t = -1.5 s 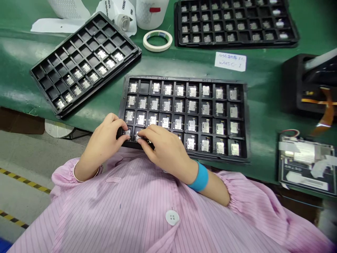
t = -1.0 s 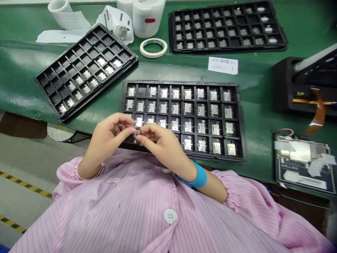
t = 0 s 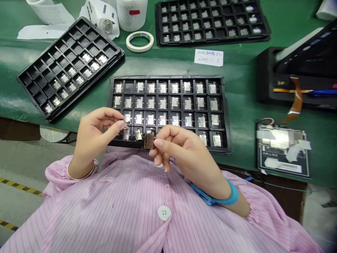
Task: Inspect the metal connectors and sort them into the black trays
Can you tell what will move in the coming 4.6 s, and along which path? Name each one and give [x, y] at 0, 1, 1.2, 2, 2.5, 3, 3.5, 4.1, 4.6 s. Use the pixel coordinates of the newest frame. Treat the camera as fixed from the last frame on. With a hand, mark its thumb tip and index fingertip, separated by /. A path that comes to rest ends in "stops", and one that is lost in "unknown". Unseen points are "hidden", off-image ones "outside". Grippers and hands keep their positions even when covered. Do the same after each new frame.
small metal connector: [150, 141] [152, 144] [152, 143] [150, 141] [107, 114] [109, 122] hidden hidden hidden
small metal connector: [124, 127] [141, 144] [141, 143] [140, 141] [115, 115] stops
small metal connector: [138, 119] [138, 119] [138, 119] [138, 119] [138, 119] [138, 119] [138, 118] [142, 123] [138, 144]
left hand: [123, 121]/[122, 118] [137, 141]/[134, 135] [138, 141]/[135, 136] [137, 138]/[138, 131] [117, 114]/[110, 113] [112, 118]/[112, 116] [123, 121]/[123, 116] [126, 119]/[126, 115] [126, 119]/[124, 120]
right hand: [151, 139]/[159, 144] [150, 141]/[161, 147] [151, 141]/[162, 147] [152, 138]/[162, 146] [141, 136]/[144, 140] [146, 136]/[147, 139] [145, 119]/[142, 119] [143, 125]/[142, 118] [137, 144]/[138, 137]

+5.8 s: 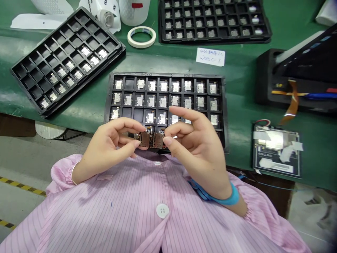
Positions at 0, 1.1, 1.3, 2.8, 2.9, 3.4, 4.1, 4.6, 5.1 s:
small metal connector: [145, 139] [145, 139] [146, 138] hidden hidden hidden [127, 115] stops
small metal connector: [158, 141] [157, 139] [157, 138] hidden hidden hidden hidden hidden [141, 115]
small metal connector: [151, 118] [151, 118] [151, 118] [150, 118] [151, 119] [160, 129] [167, 138] [166, 140] [168, 140]
small metal connector: [163, 119] [163, 119] [163, 119] [164, 120] [165, 120] [169, 135] [179, 140] stops
left hand: [142, 142]/[144, 131] [141, 142]/[148, 125] [143, 137]/[150, 123] [148, 119]/[148, 115] [148, 119]/[149, 116] [163, 128]/[161, 123] [166, 134]/[162, 129] [165, 137]/[162, 132] [165, 138]/[163, 133]
right hand: [164, 135]/[169, 109] [163, 135]/[168, 109] [162, 134]/[168, 109] [167, 121]/[165, 118] [169, 121]/[167, 120] [171, 128]/[175, 116] [177, 137]/[186, 145] stops

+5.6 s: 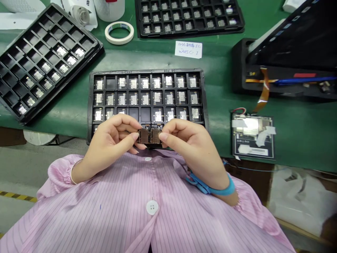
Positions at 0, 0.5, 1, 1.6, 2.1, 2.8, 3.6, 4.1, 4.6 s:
small metal connector: [144, 136] [144, 135] [133, 114] hidden hidden hidden hidden hidden hidden
small metal connector: [155, 136] [155, 135] [146, 115] hidden hidden hidden hidden hidden hidden
small metal connector: [158, 116] [158, 116] [160, 116] [161, 117] [171, 121] [190, 138] [191, 140] [189, 139] [179, 126]
small metal connector: [171, 115] [171, 115] [170, 116] [170, 117] [178, 120] [189, 138] [188, 139] [188, 140] [186, 128]
left hand: [142, 133]/[141, 128] [143, 133]/[140, 129] [129, 113]/[132, 108] [157, 118]/[156, 112] [159, 121]/[160, 121] [171, 134]/[171, 129] [170, 136]/[173, 118] [170, 135]/[173, 119] [164, 124]/[165, 110]
right hand: [158, 133]/[165, 141] [158, 133]/[164, 141] [148, 114]/[154, 120] [174, 117]/[170, 114] [185, 117]/[192, 109] [197, 131]/[205, 110] [199, 133]/[207, 112] [199, 134]/[208, 112] [196, 121]/[204, 102]

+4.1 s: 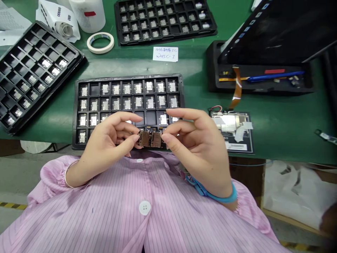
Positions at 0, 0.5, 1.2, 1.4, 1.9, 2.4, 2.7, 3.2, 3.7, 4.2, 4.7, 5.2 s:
small metal connector: [144, 138] [141, 127] hidden hidden hidden hidden hidden hidden hidden hidden hidden hidden
small metal connector: [156, 139] [158, 128] hidden hidden hidden hidden hidden hidden hidden hidden hidden hidden
small metal connector: [163, 119] [163, 119] [163, 119] [164, 119] [168, 119] [165, 135] [163, 137] [164, 138] [162, 137] [162, 137] [163, 137] [164, 115]
small metal connector: [175, 115] [175, 115] [175, 115] [177, 117] [180, 120] [176, 135] [175, 138] [176, 137] [176, 137] [176, 138] [176, 137] [179, 119]
left hand: [140, 136]/[141, 121] [137, 126]/[138, 113] [155, 118]/[156, 114] [162, 120]/[162, 115] [166, 122]/[169, 115] [168, 133]/[171, 124] [166, 136]/[171, 127] [159, 135]/[173, 126] [155, 137]/[172, 126] [156, 136]/[172, 126] [157, 136]/[168, 126] [160, 116]/[166, 109]
right hand: [164, 133]/[167, 113] [165, 121]/[169, 104] [183, 116]/[181, 112] [179, 119]/[176, 115] [190, 119]/[184, 116] [179, 129]/[185, 135] [181, 134]/[186, 139] [180, 134]/[187, 143] [180, 134]/[187, 142] [181, 136]/[188, 145] [180, 135]/[187, 145] [184, 116]/[190, 123]

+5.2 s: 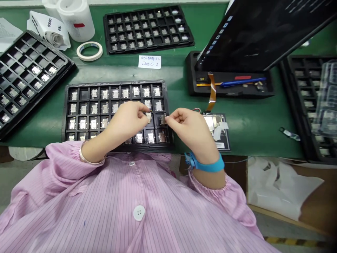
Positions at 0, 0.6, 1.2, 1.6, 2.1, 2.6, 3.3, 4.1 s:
small metal connector: [147, 105] [147, 105] [148, 105] [145, 96] [147, 123] [142, 133] [142, 135] [143, 137]
small metal connector: [158, 106] [158, 105] [159, 105] [160, 106] [155, 126] [148, 135] [151, 135] [152, 136]
left hand: [144, 118]/[150, 112] [144, 108]/[146, 102] [146, 106]/[148, 101] [145, 99]/[150, 92] [153, 124]/[150, 111] [151, 135]/[147, 126] [143, 134]/[147, 126] [145, 135]/[146, 128]
right hand: [166, 118]/[171, 124] [162, 107]/[157, 104] [162, 107]/[157, 104] [162, 109]/[161, 101] [160, 123]/[163, 107] [156, 132]/[161, 141] [159, 132]/[165, 142] [159, 136]/[166, 144]

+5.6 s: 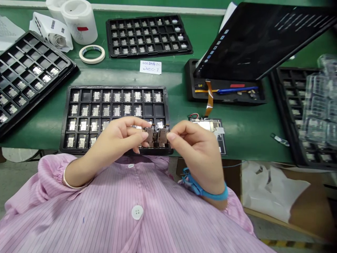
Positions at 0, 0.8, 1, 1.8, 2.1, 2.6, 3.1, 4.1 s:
small metal connector: [149, 135] [147, 110] stops
small metal connector: [163, 136] [159, 110] hidden hidden hidden [153, 110] stops
small metal connector: [127, 110] [127, 109] [127, 109] [128, 107] [126, 99] [129, 135] [126, 141] [125, 142]
small metal connector: [138, 111] [138, 111] [138, 111] [145, 108] [145, 116] [133, 139] [133, 142] [129, 143]
left hand: [149, 129]/[149, 125] [137, 101]/[136, 96] [127, 107]/[128, 104] [126, 111]/[127, 106] [125, 107]/[130, 97] [132, 131]/[129, 128] [127, 134]/[127, 133] [126, 135]/[126, 132]
right hand: [170, 130]/[174, 139] [161, 110]/[166, 113] [149, 110]/[148, 110] [146, 111]/[144, 105] [148, 117]/[146, 110] [141, 131]/[145, 118] [144, 134]/[147, 119] [143, 135]/[144, 118]

